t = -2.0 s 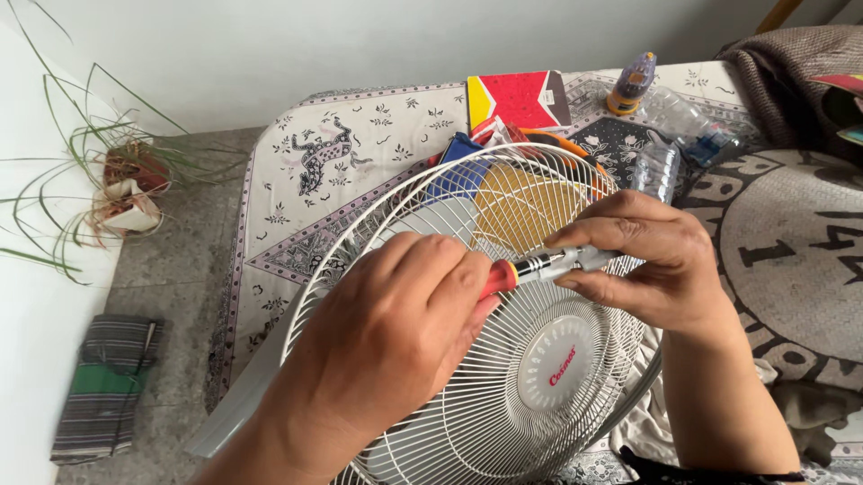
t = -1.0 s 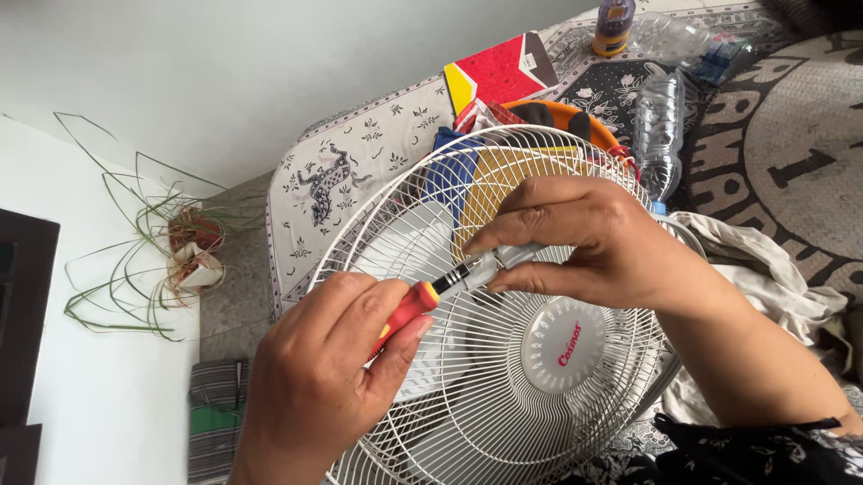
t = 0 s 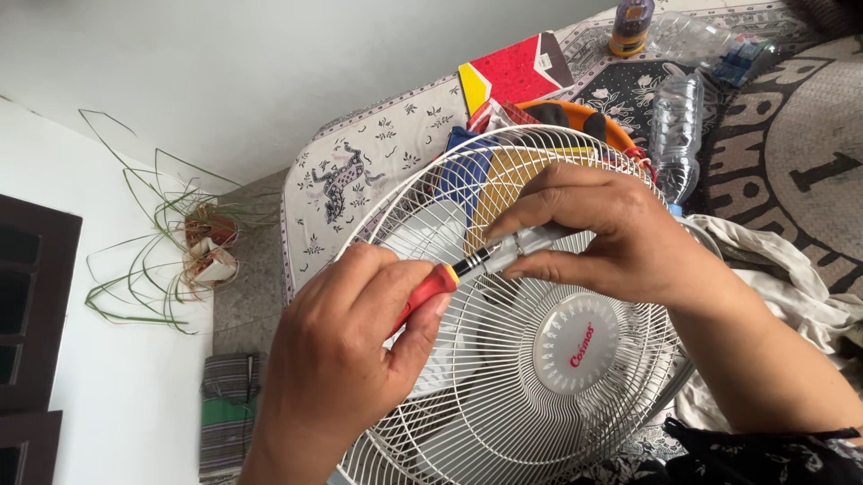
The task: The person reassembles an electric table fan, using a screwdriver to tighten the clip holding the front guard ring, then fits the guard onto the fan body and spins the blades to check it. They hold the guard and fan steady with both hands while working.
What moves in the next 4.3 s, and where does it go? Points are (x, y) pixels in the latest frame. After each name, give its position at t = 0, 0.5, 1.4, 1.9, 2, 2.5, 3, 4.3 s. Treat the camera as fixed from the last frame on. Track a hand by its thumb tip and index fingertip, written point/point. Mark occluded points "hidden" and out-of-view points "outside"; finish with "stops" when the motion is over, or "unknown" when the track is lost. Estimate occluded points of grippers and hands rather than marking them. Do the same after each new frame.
red and yellow screwdriver: (431, 286) (266, 317) (245, 398) (297, 303) (320, 275) (246, 262) (256, 352) (427, 201)
gray plastic guard ring with clip: (504, 252) (483, 181) (485, 154) (522, 125) (524, 122) (503, 147) (501, 156) (499, 167)
left hand: (441, 299)/(428, 272) (278, 320)/(264, 302) (271, 381)/(286, 384) (316, 286)/(309, 312) (346, 265)/(329, 287) (281, 271)/(266, 259) (294, 365)/(285, 312) (467, 221)/(454, 169)
right hand: (514, 281)/(495, 232) (493, 208)/(480, 169) (498, 166)/(486, 143) (519, 144)/(512, 123) (521, 144)/(512, 126) (512, 162)/(501, 137) (517, 173)/(500, 136) (522, 163)/(525, 152)

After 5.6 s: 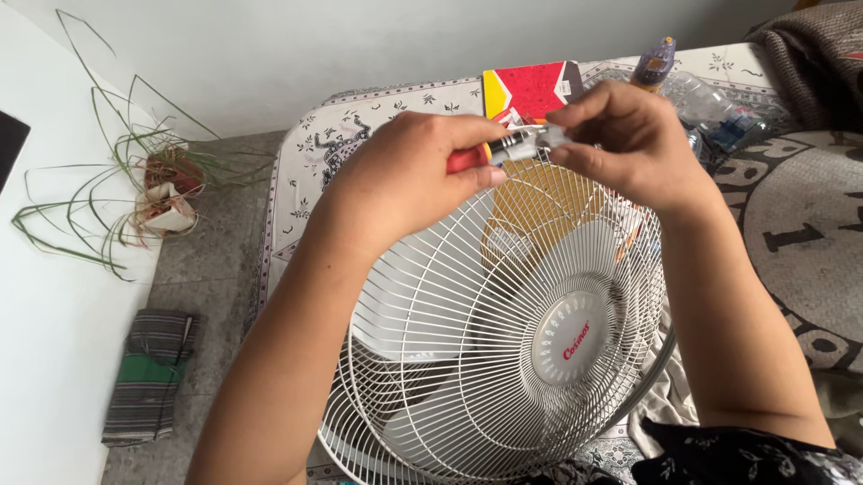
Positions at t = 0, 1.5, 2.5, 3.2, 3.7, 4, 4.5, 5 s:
red and yellow screwdriver: (472, 158) hidden (436, 151) (426, 201) (435, 212) (445, 218) (490, 210) (500, 200)
gray plastic guard ring with clip: (539, 139) (657, 340) (507, 137) (507, 179) (516, 195) (526, 197) (574, 184) (563, 179)
left hand: (501, 179)/(507, 138) (474, 133)/(446, 154) (461, 174)/(474, 133) (452, 222)/(479, 176) (458, 237)/(493, 187) (477, 243)/(503, 182) (487, 238)/(471, 221) (474, 219)/(470, 212)
right hand: (568, 153)/(566, 125) (519, 126)/(519, 126) (535, 156)/(519, 138) (531, 201)/(510, 159) (531, 225)/(513, 181) (539, 210)/(531, 177) (594, 198)/(590, 159) (598, 186)/(599, 142)

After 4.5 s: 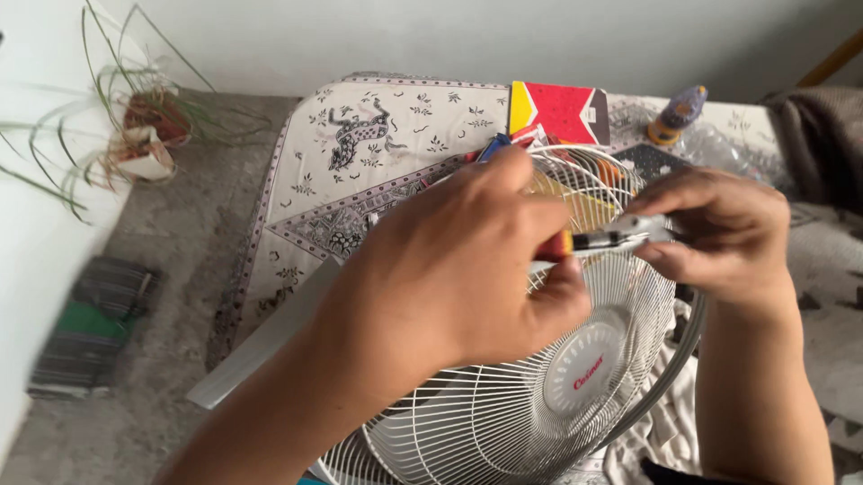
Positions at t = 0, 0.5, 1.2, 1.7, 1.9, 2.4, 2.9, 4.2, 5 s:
red and yellow screwdriver: (561, 244) (573, 236) (591, 224) (589, 226) (590, 224) (591, 221) (598, 217) (518, 222) (529, 221)
gray plastic guard ring with clip: (639, 232) (624, 223) (640, 228) (635, 225) (636, 227) (637, 226) (640, 223) (584, 227) (585, 228)
left hand: (558, 272)/(536, 249) (533, 246)/(527, 237) (582, 238)/(559, 243) (579, 235)/(558, 243) (575, 232)/(555, 246) (578, 233)/(554, 236) (582, 225)/(550, 223) (537, 235)/(516, 226) (545, 249)/(524, 216)
right hand: (642, 246)/(646, 207) (649, 234)/(657, 193) (653, 245)/(660, 200) (650, 240)/(653, 197) (650, 243)/(655, 197) (649, 241)/(654, 196) (643, 239)/(650, 196) (592, 248)/(593, 210) (593, 248)/(593, 209)

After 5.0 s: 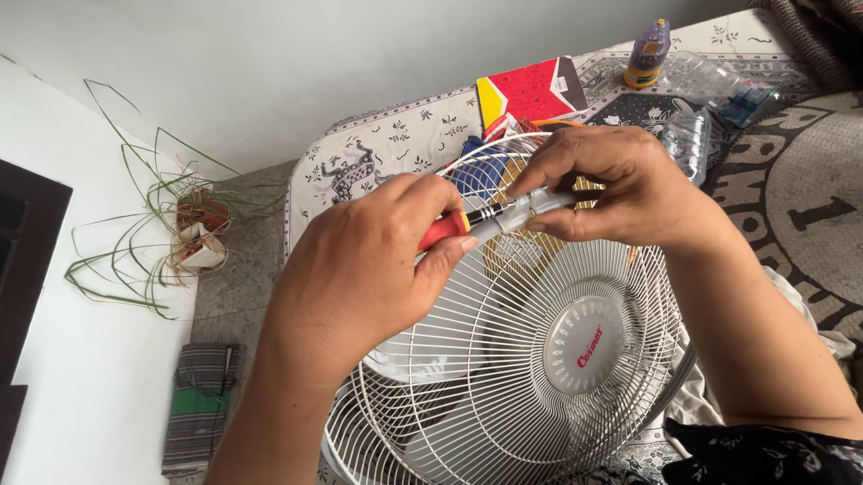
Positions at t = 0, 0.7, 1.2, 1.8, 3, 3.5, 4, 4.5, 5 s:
red and yellow screwdriver: (449, 226) (442, 232) (441, 227) (438, 229) (430, 235) (428, 240) (428, 237) (419, 222) (406, 188)
gray plastic guard ring with clip: (520, 212) (515, 212) (513, 214) (509, 209) (510, 211) (508, 218) (504, 212) (494, 197) (471, 160)
left hand: (471, 247)/(444, 224) (472, 247)/(452, 203) (468, 246)/(435, 216) (469, 242)/(432, 224) (460, 249)/(432, 225) (454, 251)/(437, 230) (477, 284)/(443, 216) (452, 260)/(432, 212) (429, 214)/(417, 178)
right hand: (536, 228)/(521, 192) (529, 235)/(515, 196) (530, 233)/(514, 196) (526, 229)/(509, 191) (529, 240)/(511, 194) (528, 246)/(509, 202) (520, 235)/(503, 193) (510, 215)/(494, 179) (487, 175)/(467, 146)

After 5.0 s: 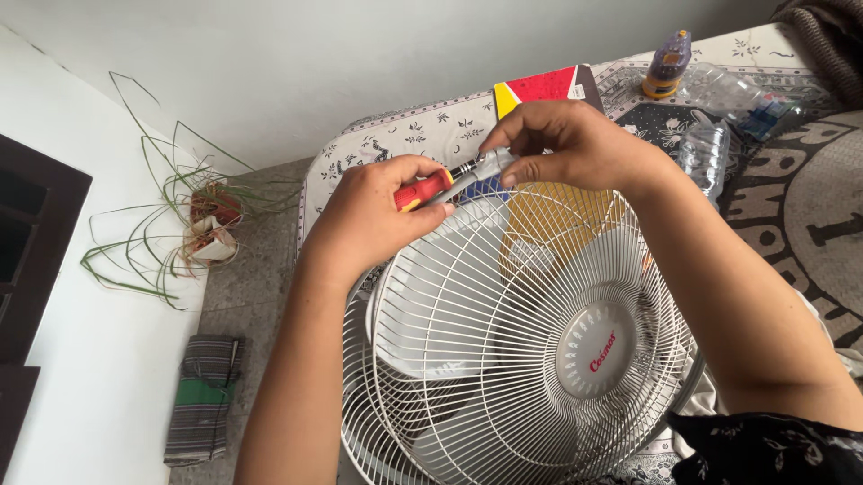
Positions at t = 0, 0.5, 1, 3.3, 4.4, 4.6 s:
red and yellow screwdriver: (427, 189) (399, 191) (298, 252) (379, 469) stops
gray plastic guard ring with clip: (492, 163) (501, 168) (530, 144) (534, 161) (491, 126) (500, 123)
left hand: (449, 215)/(439, 179) (417, 203)/(410, 181) (308, 251)/(311, 241) (423, 472)/(407, 445) (430, 473)/(420, 453) (424, 477)/(412, 456)
right hand: (508, 179)/(488, 149) (513, 184)/(498, 153) (552, 159)/(538, 135) (482, 141)/(482, 136) (501, 119)/(505, 113) (503, 118)/(502, 110)

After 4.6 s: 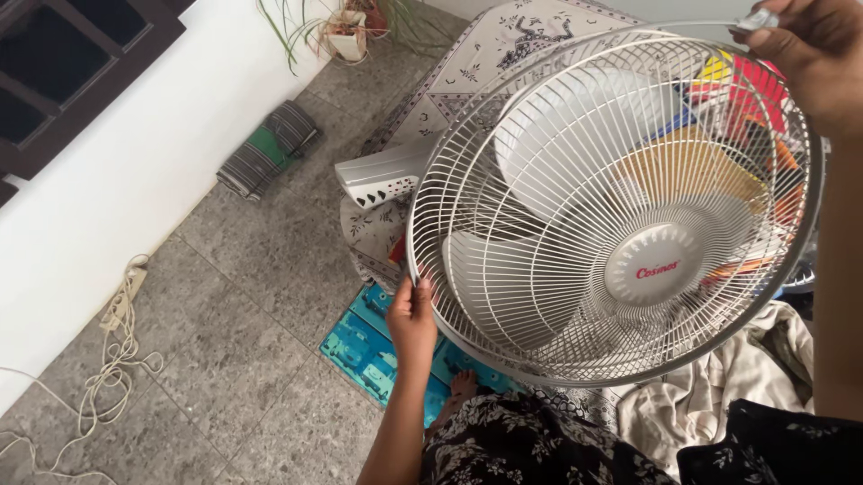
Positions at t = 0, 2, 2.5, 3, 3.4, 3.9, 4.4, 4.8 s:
gray plastic guard ring with clip: (758, 22) (640, 386) (644, 385) (644, 393) (727, 47) (740, 60) (768, 98) (769, 96)
white table fan with wire guard: (610, 209) (612, 214) (611, 217) (610, 217) (609, 212) (607, 215) (609, 225) (611, 228)
left hand: (424, 282)/(423, 266) (426, 303)/(402, 281) (441, 316)/(416, 293) (438, 315)/(419, 293) (436, 315)/(418, 293) (436, 308)/(416, 286) (425, 265)/(406, 241) (432, 281)/(423, 253)

